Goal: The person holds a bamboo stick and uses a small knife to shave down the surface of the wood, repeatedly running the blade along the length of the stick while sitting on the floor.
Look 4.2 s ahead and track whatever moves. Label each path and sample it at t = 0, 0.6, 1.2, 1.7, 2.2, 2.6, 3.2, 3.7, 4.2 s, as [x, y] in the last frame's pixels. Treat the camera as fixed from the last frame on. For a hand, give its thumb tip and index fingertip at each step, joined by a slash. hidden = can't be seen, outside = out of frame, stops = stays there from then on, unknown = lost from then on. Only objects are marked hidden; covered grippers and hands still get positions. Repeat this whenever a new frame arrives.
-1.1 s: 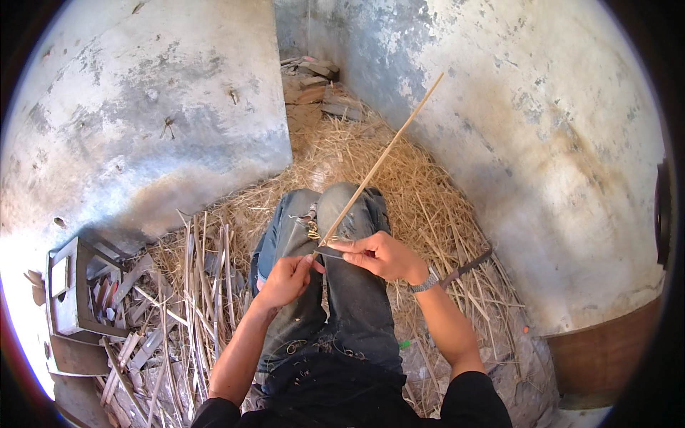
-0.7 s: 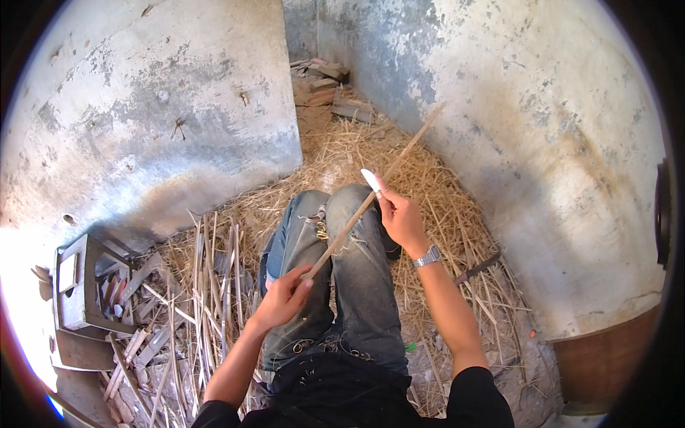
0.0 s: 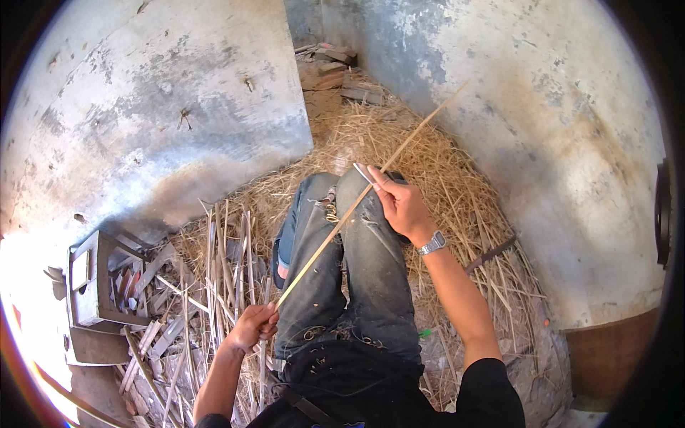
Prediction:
long thin bamboo stick: [366, 190] [389, 149] [370, 183] [391, 151] [383, 158] [369, 185] [382, 160] [406, 144] [367, 134]
small knife with pink handle: [368, 178] [359, 206] [373, 158] [362, 214] [379, 165] [370, 163] [371, 187] [365, 240] [392, 234]
left hand: [271, 301]/[269, 323] [324, 255]/[314, 268] [280, 299]/[272, 316] [325, 253]/[316, 267] [302, 276]/[293, 290] [274, 308]/[266, 322] [311, 272]/[301, 285] [329, 250]/[321, 262] [356, 255]/[368, 278]
right hand: [377, 187]/[372, 165] [374, 217]/[359, 199] [384, 170]/[377, 150] [372, 221]/[355, 204] [388, 176]/[383, 156] [380, 175]/[372, 154] [380, 199]/[371, 178] [376, 249]/[361, 233] [364, 228]/[375, 238]

